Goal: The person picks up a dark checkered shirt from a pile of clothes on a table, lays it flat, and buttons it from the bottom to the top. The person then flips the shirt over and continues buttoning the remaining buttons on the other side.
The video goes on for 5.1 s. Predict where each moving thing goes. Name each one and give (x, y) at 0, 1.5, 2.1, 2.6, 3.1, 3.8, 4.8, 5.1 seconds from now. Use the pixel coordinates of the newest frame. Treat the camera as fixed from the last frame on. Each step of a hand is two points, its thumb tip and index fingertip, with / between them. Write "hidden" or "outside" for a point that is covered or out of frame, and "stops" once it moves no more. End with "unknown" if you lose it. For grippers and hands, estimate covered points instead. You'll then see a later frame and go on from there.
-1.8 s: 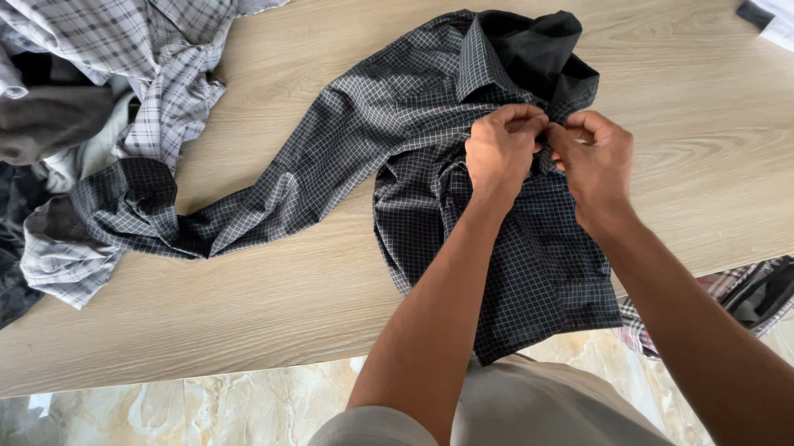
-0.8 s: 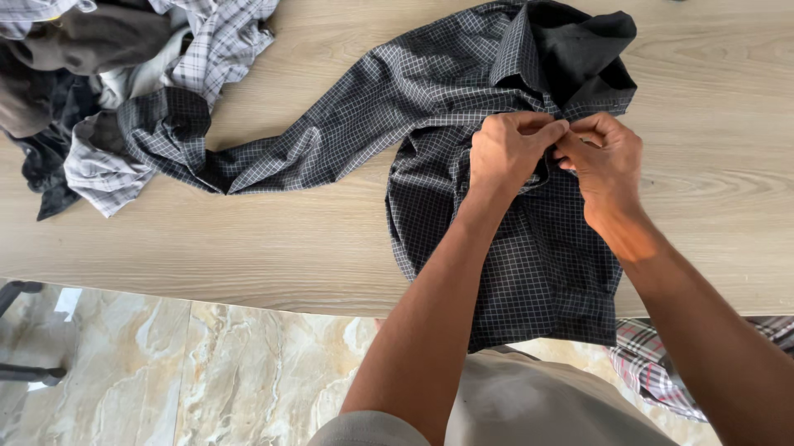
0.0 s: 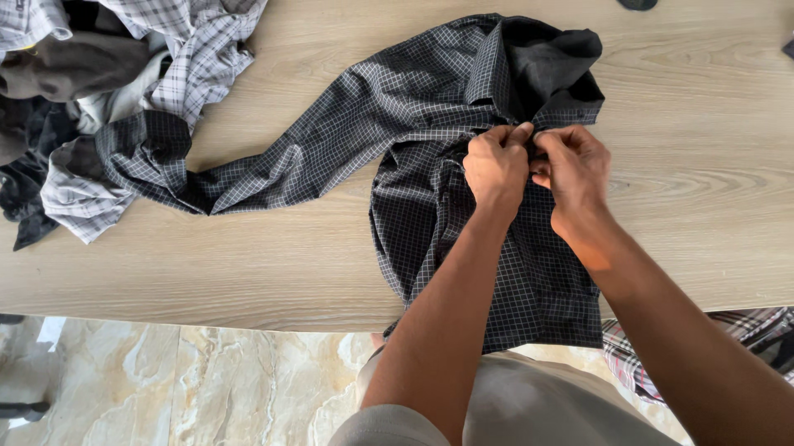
dark checkered shirt: (471, 180) (469, 181) (464, 178) (496, 190) (496, 126) (502, 117) (419, 188) (429, 189)
left hand: (527, 125)/(525, 140) (539, 127)/(544, 132) (544, 151)/(543, 152) (441, 58)/(429, 41) outside unknown
right hand: (539, 138)/(539, 142) (552, 132)/(545, 136) (599, 101)/(588, 109) (597, 58)/(603, 26) outside outside (419, 31)/(415, 25) (429, 95)/(418, 97)

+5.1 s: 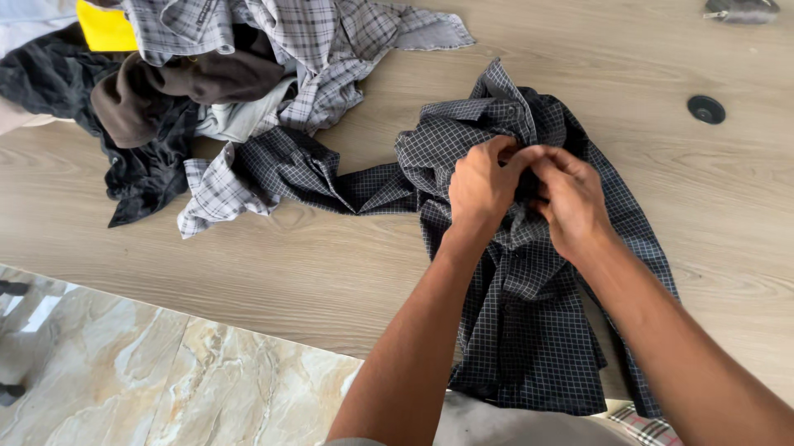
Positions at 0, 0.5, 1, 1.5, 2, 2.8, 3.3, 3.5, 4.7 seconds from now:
dark checkered shirt: (521, 235) (528, 239) (520, 243) (522, 221) (532, 225) (534, 223) (530, 222) (543, 225) (528, 222)
left hand: (539, 148)/(514, 154) (520, 157)/(520, 155) (520, 150)/(523, 147) (452, 119)/(454, 123) (516, 139)/(498, 148) (476, 125)/(481, 130) (487, 157)/(483, 161) (538, 182)/(513, 193) (516, 166)/(513, 179)
right hand: (540, 155)/(527, 154) (540, 146)/(536, 148) (542, 153)/(538, 164) (601, 94)/(589, 101) (542, 146)/(540, 147) (593, 116)/(590, 120) (527, 180)/(525, 183) (538, 182)/(533, 182) (545, 182)/(541, 179)

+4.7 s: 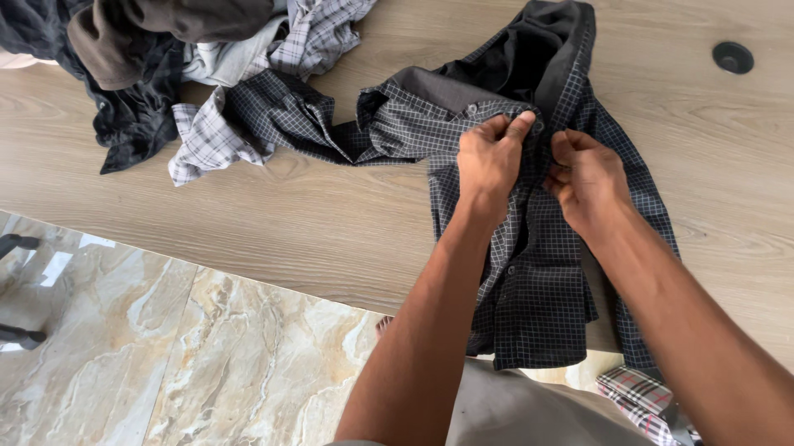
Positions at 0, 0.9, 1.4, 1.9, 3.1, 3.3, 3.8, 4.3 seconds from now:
left hand: (527, 118)/(523, 133) (539, 176)/(520, 191) (525, 174)/(522, 177) (528, 179)/(519, 176) (542, 193)/(528, 209) (528, 178)/(525, 199) (539, 184)/(514, 184) (444, 154)/(451, 163)
right hand: (558, 137)/(553, 134) (545, 185)/(540, 184) (534, 194)/(538, 186) (547, 184)/(538, 185) (561, 184)/(547, 195) (563, 177)/(555, 194) (549, 199)/(552, 204) (640, 154)/(625, 155)

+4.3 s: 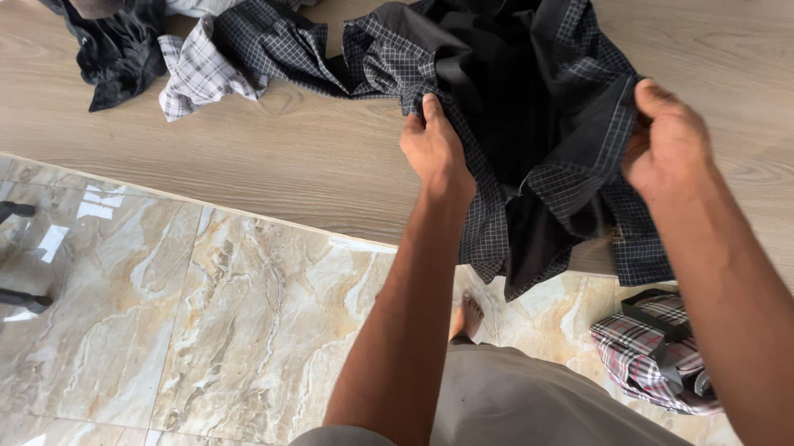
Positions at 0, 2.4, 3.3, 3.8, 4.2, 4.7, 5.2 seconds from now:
dark checkered shirt: (527, 111) (549, 110) (572, 403) (585, 440) (617, 412) (614, 327) (567, 180)
right hand: (640, 79)/(624, 83) outside outside (743, 321)/(735, 325) outside outside (756, 29)/outside

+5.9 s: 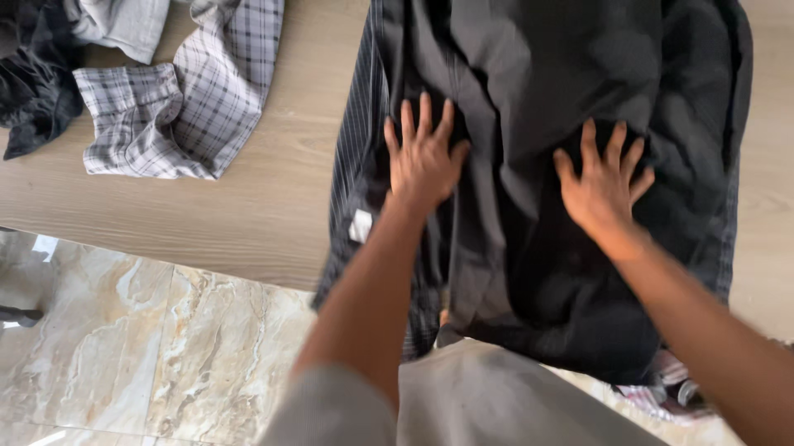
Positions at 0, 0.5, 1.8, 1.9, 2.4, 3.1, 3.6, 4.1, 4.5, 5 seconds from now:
dark checkered shirt: (533, 167) (539, 103) (541, 109) (532, 101) (542, 87) (509, 101) (514, 112) (514, 123) (520, 121) (507, 130)
left hand: (465, 145)/(446, 102) (365, 144)/(324, 128) (539, 208)/(539, 204) (537, 188)/(532, 167) (488, 192)/(482, 155) (510, 191)/(510, 187) (518, 160)/(509, 151) (529, 157)/(522, 150) (529, 140)/(527, 142) (524, 131)/(519, 132)
right hand: (554, 154)/(586, 119) (710, 169)/(753, 150) (747, 188)/(752, 181) (732, 176)/(762, 169) (776, 33)/(786, 25) (611, 207)/(612, 172) (550, 167)/(563, 164) (593, 169)/(580, 160) (591, 167)/(579, 140) (562, 135)/(556, 132)

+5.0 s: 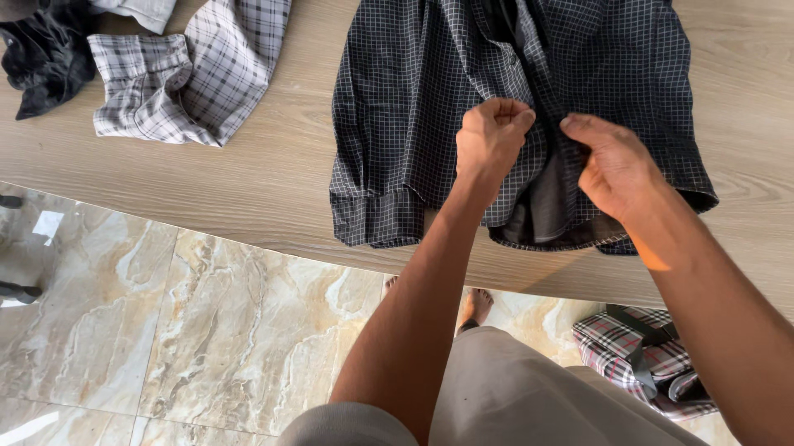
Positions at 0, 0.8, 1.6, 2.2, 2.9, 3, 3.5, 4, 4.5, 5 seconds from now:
dark checkered shirt: (515, 118) (520, 99) (519, 96) (522, 94) (520, 95) (523, 95) (524, 98) (520, 98) (520, 96) (516, 93)
left hand: (531, 117)/(527, 118) (537, 133)/(534, 135) (538, 135)/(534, 136) (539, 128)/(534, 130) (541, 122)/(534, 130) (552, 124)/(536, 136) (535, 124)/(534, 128) (534, 126)/(530, 126) (528, 129)/(528, 130) (524, 138)/(519, 141)
right hand: (569, 124)/(563, 120) (550, 127)/(543, 145) (551, 128)/(545, 127) (556, 134)/(552, 125) (545, 134)/(548, 131) (542, 138)/(547, 135) (538, 141)/(547, 131) (543, 132)/(542, 134) (545, 131)/(540, 136) (539, 140)/(536, 142)

